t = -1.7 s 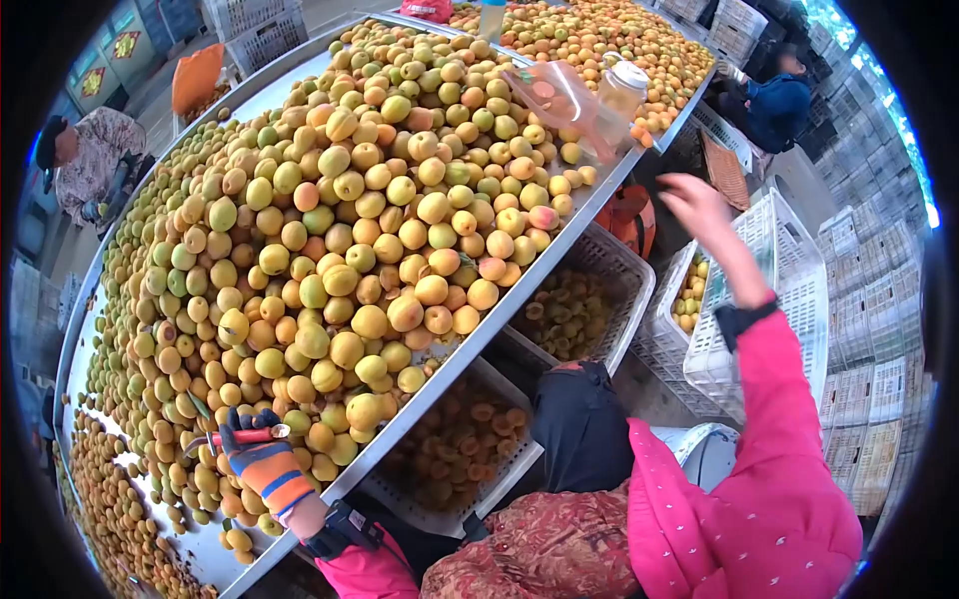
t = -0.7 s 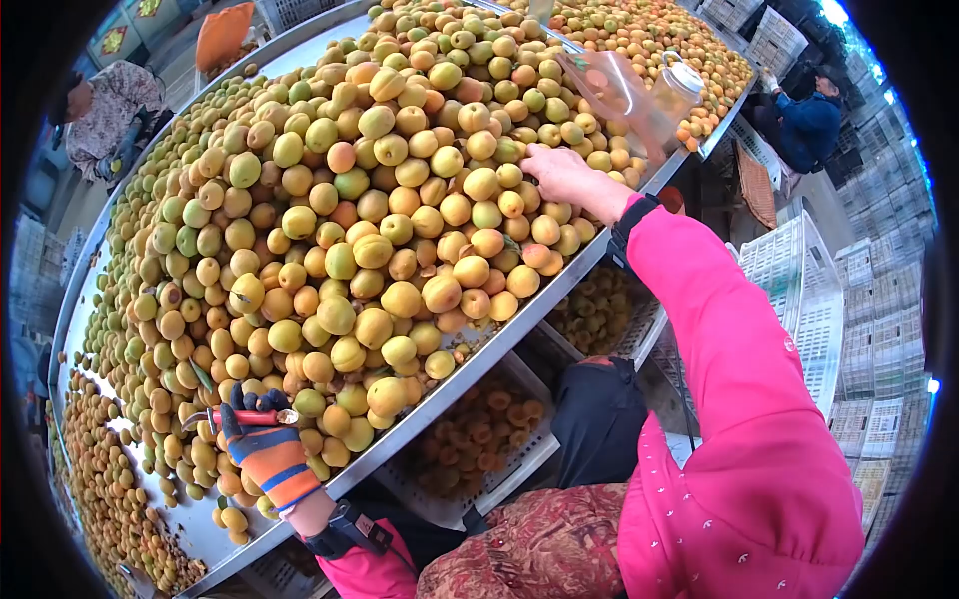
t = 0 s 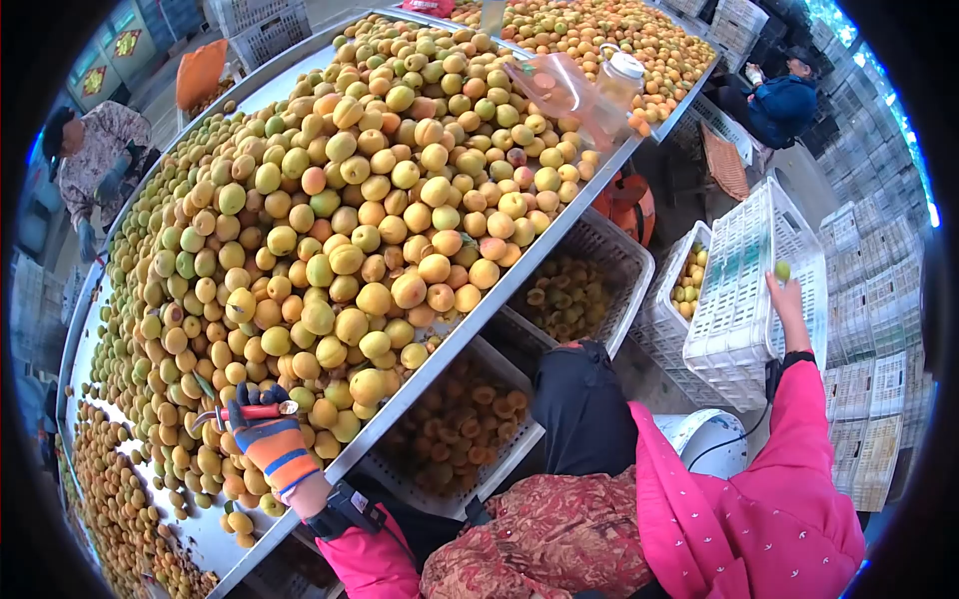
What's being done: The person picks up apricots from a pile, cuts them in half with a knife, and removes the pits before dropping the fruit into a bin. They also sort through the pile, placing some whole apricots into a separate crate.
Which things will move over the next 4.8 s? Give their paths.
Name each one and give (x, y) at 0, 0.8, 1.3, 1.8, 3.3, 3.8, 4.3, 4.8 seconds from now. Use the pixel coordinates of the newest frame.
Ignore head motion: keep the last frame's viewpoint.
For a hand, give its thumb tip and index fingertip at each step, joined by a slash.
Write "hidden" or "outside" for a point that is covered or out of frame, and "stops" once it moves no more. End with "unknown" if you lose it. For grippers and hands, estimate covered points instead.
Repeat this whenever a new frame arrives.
red-handled curved knife: (247, 412) (245, 410) (253, 408) (261, 400) (246, 383) (234, 383) (223, 390) (244, 391)
large green apricot: (324, 202) (324, 202) (324, 202) (324, 202) (324, 202) (367, 187) (426, 169) (792, 317)
left hand: (228, 397)/(240, 384) (224, 397)/(236, 381) (272, 393)/(257, 372) (257, 380)/(251, 366) (238, 371)/(253, 355) (232, 372)/(244, 357) (219, 377)/(230, 363) (235, 374)/(246, 362)
right hand: (768, 265)/(783, 263) (476, 212)/(493, 186) (754, 266)/(763, 257) (639, 245)/(646, 234) (457, 149)/(459, 142) (317, 214)/(303, 203) (397, 184)/(395, 153) (808, 280)/(823, 276)

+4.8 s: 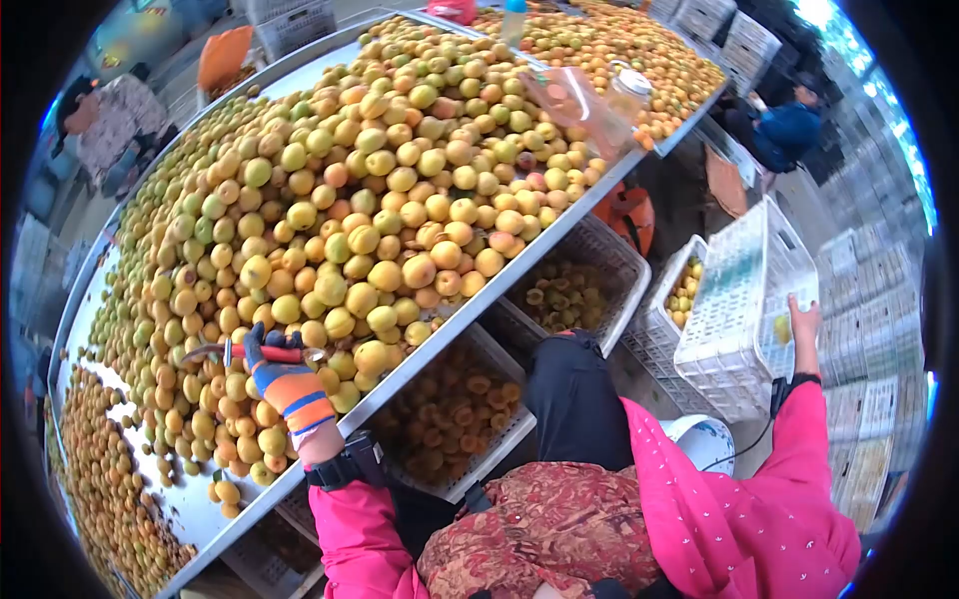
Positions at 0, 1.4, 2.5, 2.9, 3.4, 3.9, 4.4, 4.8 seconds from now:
yellow apricot: hidden hidden hidden (506, 109) (781, 329) hidden hidden hidden
right hand: (799, 292)/(814, 290) (507, 175)/(506, 168) (493, 143)/(496, 132) (512, 126)/(509, 117) (779, 277)/(789, 273) (516, 135)/(522, 134) (530, 143)/(517, 130) (532, 139)/(533, 125)

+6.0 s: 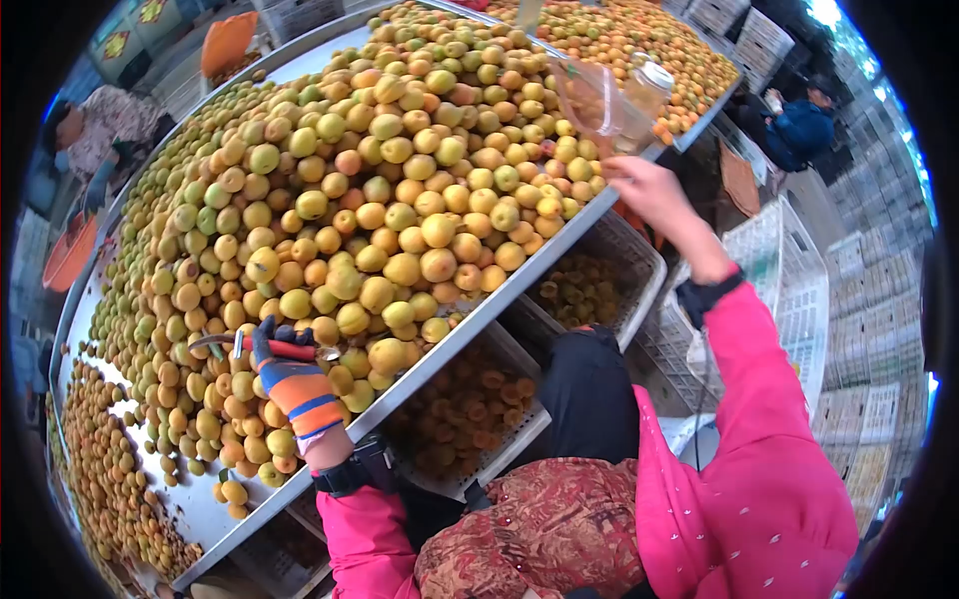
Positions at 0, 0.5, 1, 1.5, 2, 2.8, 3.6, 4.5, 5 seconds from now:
red-handled curved knife: (262, 346) (251, 346) (245, 347) (250, 346) (245, 351) (269, 348) (259, 342) (270, 345) (295, 345)
greenish apricot: hidden hidden (339, 135) (355, 119) (370, 103) hidden hidden hidden hidden
handful of yellow apricots: hidden hidden hidden hidden hidden hidden hidden (349, 62) (756, 311)
left hand: (256, 330)/(267, 319) (253, 328)/(262, 324) (248, 334)/(259, 324) (252, 340)/(262, 327) (249, 343)/(261, 329) (264, 337)/(280, 325) (257, 334)/(273, 321) (272, 336)/(287, 323) (273, 327)/(294, 314)
right hand: (622, 184)/(619, 166) (452, 113)/(456, 112) (349, 136)/(353, 118) (333, 101)/(336, 90) (372, 118)/(375, 109) (810, 295)/(819, 293) (388, 83)/(377, 73) (344, 73)/(352, 53) (788, 288)/(756, 274)

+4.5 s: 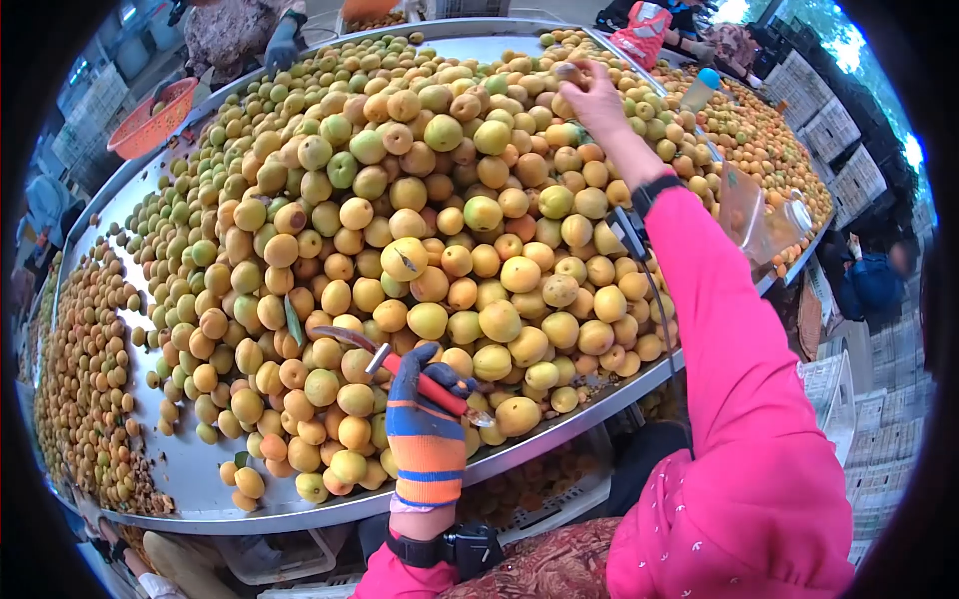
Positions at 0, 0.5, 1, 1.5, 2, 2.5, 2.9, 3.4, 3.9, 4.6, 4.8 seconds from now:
red-handled curved knife: (402, 368) (421, 371) (401, 392) (398, 385) (408, 356) (410, 362) (410, 361) (410, 361) (409, 358) (411, 367) (409, 367)
handful of yellow apricots: (571, 78) (820, 461) (757, 568) hidden hidden hidden hidden hidden hidden hidden hidden
pair of yellow-green apricots: hidden hidden hidden hidden hidden hidden (643, 142) (702, 259) (668, 233) (821, 372) (852, 441)
left hand: (412, 361)/(433, 350) (407, 344)/(433, 336) (418, 382)/(415, 347) (412, 375)/(430, 356) (414, 347)/(432, 334) (423, 354)/(437, 341) (420, 351)/(436, 339) (421, 348)/(435, 340) (416, 346)/(433, 335) (409, 342)/(430, 334) (406, 345)/(428, 334)
right hand: (565, 88)/(575, 70) (846, 449)/(833, 433) (770, 560)/(759, 561) (810, 411)/(820, 388) (576, 138)/(563, 119) (600, 163)/(594, 144) (655, 133)/(644, 128) (718, 240)/(703, 243) (680, 244)/(680, 223) (844, 361)/(825, 353) (864, 425)/(864, 428)

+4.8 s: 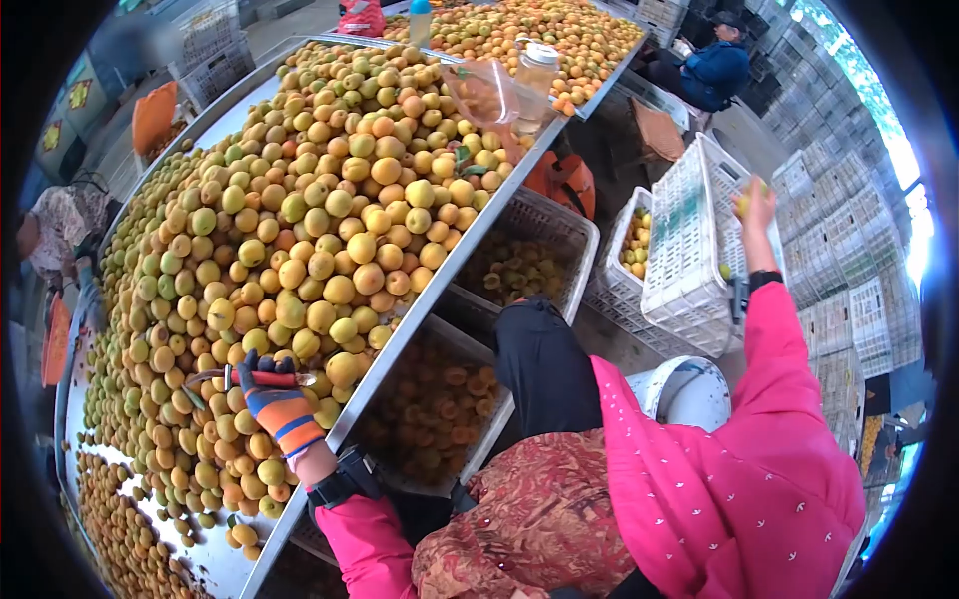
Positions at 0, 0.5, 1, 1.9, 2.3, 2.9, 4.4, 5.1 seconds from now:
red-handled curved knife: (250, 379) (242, 373) (236, 375) (233, 414) (236, 414) (226, 416) (262, 432) (274, 435)
left hand: (237, 365)/(251, 352) (242, 360)/(248, 343) (238, 362)/(246, 349) (236, 406)/(243, 390) (234, 410)/(246, 392) (227, 407)/(234, 393) (245, 431)/(252, 403) (264, 423)/(264, 401)
right hand: (748, 179)/(752, 182) (478, 168)/(463, 138) (425, 149)/(435, 156) (239, 151)/(237, 141) (238, 158)/(239, 154) (171, 306)/(160, 278) (745, 236)/(725, 220) (734, 235)/(730, 241)

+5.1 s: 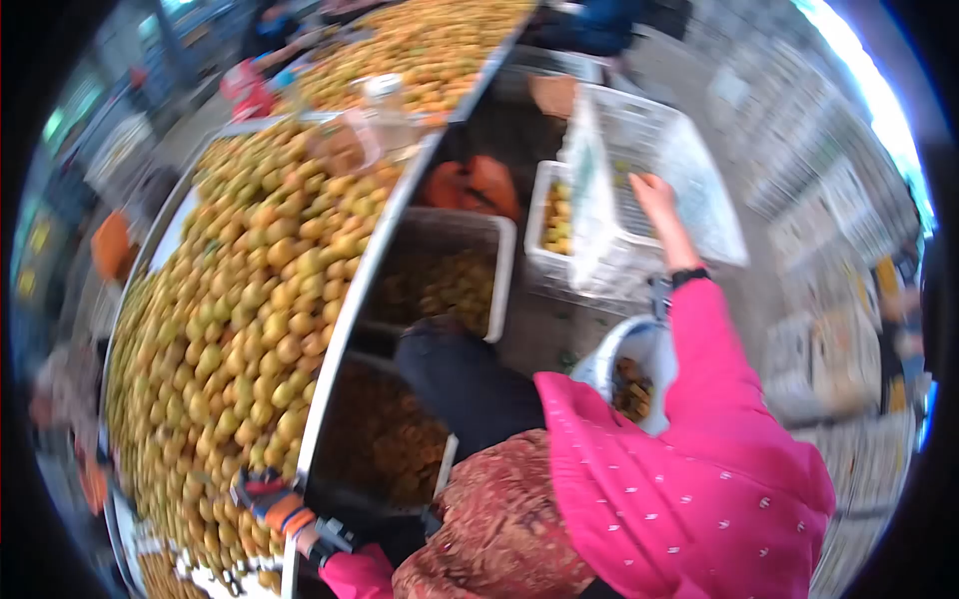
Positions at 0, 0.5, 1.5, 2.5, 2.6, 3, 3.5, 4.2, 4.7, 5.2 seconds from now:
red-handled curved knife: (255, 488) (219, 478) (203, 473) (206, 522) (206, 521) (207, 523) (206, 528) (206, 523) (267, 489) (342, 498)
pair of green apricots: hidden hidden hidden hidden hidden hidden hidden (193, 372) (573, 214) (661, 200)
left hand: (244, 481)/(242, 464) (216, 473)/(217, 460) (196, 469)/(198, 456) (197, 519)/(197, 509) (198, 518)/(197, 509) (198, 520)/(198, 509) (199, 526)/(198, 515) (196, 519)/(195, 508) (262, 481)/(268, 466) (344, 491)/(353, 482)
right hand: (631, 177)/(634, 184) (568, 165)/(580, 138) (181, 328)/(179, 314) (169, 466)/(165, 452) (171, 456)/(169, 441) (163, 455)/(152, 447) (169, 480)/(165, 479) (178, 355)/(178, 375) (568, 185)/(558, 186) (656, 177)/(656, 184)

